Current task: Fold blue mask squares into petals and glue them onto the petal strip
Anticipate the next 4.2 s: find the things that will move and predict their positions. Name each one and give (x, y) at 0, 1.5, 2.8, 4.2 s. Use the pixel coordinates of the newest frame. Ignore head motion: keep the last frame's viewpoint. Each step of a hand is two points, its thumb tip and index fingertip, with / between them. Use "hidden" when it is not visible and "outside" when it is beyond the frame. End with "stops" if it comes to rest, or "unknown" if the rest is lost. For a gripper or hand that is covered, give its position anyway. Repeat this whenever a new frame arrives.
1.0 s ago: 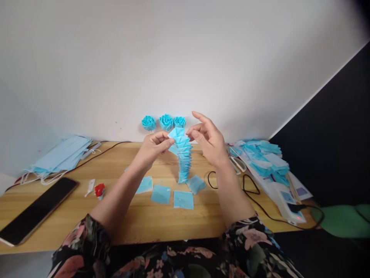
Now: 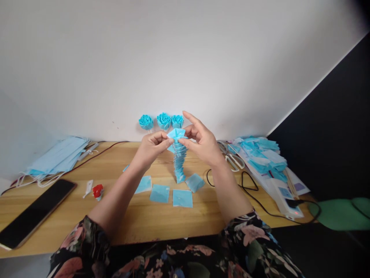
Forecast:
right hand: (179, 141)/(181, 111) (176, 139)/(173, 118) (176, 139)/(176, 117) (178, 135)/(178, 116)

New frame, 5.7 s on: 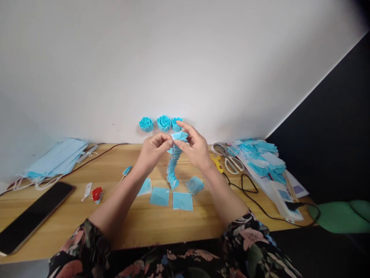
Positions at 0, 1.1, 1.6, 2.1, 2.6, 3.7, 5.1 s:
right hand: (175, 141)/(175, 123) (178, 138)/(178, 120) (179, 140)/(178, 121) (180, 144)/(175, 142) (175, 142)/(174, 139) (179, 134)/(183, 146) (179, 135)/(186, 147)

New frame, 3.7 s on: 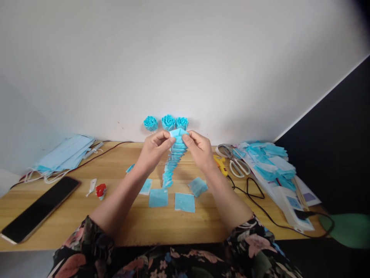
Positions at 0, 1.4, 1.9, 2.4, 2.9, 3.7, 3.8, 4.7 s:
left hand: (177, 138)/(170, 144) (180, 138)/(173, 144) (185, 147)/(176, 149) (173, 134)/(172, 146) (181, 139)/(172, 145) (178, 137)/(174, 147) (180, 140)/(173, 146) (182, 142)/(172, 148)
right hand: (183, 134)/(187, 146) (183, 135)/(189, 147) (182, 137)/(185, 146) (183, 137)/(188, 146) (182, 137)/(181, 141) (184, 135)/(189, 146) (186, 134)/(190, 146) (179, 138)/(184, 145)

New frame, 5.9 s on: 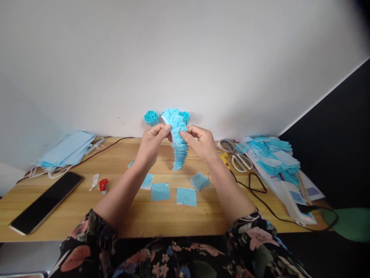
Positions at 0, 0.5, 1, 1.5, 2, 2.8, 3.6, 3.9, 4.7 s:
blue folded petal strip: (179, 139) (180, 139) (181, 140) (175, 133) (176, 135) (192, 132) (208, 128) (187, 129) (178, 152)
left hand: (170, 125)/(170, 137) (177, 133)/(174, 129) (177, 133)/(177, 123) (170, 128)/(166, 117) (172, 128)/(171, 119) (186, 138)/(189, 135) (192, 153)/(197, 146) (170, 125)/(181, 125) (182, 133)/(175, 140)
right hand: (180, 132)/(185, 140) (186, 126)/(186, 140) (180, 131)/(186, 140) (178, 134)/(178, 139) (179, 134)/(180, 141) (200, 119)/(199, 123) (219, 110)/(217, 115) (192, 125)/(191, 128) (180, 133)/(183, 136)

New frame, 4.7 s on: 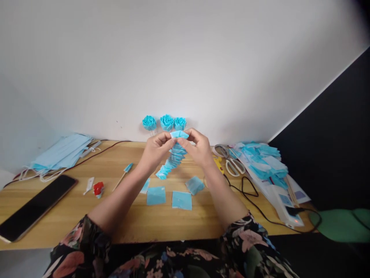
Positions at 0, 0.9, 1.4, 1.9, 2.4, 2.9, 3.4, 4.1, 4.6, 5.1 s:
blue folded petal strip: (176, 155) (174, 157) (173, 155) (170, 155) (172, 155) (173, 158) (173, 153) (173, 151) (178, 149) (177, 147)
left hand: (179, 138)/(173, 144) (182, 145)/(174, 150) (173, 133)/(172, 145) (177, 136)/(172, 141) (179, 139)/(174, 144) (181, 143)/(175, 147) (173, 134)/(169, 140) (174, 135)/(169, 142) (173, 133)/(173, 144) (177, 138)/(172, 142)
right hand: (177, 138)/(181, 140) (181, 136)/(186, 146) (180, 136)/(184, 142) (181, 135)/(179, 141) (180, 135)/(183, 142) (178, 137)/(184, 144) (181, 134)/(181, 141) (180, 135)/(180, 142) (183, 134)/(185, 142) (178, 137)/(183, 144)

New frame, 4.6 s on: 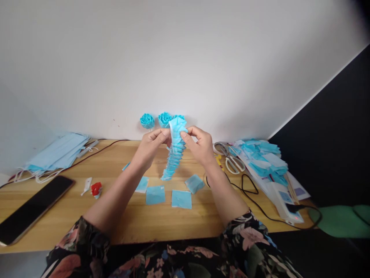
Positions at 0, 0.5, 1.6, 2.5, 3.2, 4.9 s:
blue folded petal strip: (176, 148) (175, 146) (175, 142) (176, 138) (176, 138) (161, 157)
left hand: (171, 131)/(171, 142) (175, 136)/(170, 141) (171, 133)/(167, 141) (173, 137)/(170, 137) (168, 132)/(172, 131) (134, 153)/(131, 146)
right hand: (181, 132)/(184, 140) (176, 135)/(181, 142) (181, 130)/(181, 141) (178, 134)/(181, 143) (178, 135)/(179, 141) (208, 180)/(206, 180)

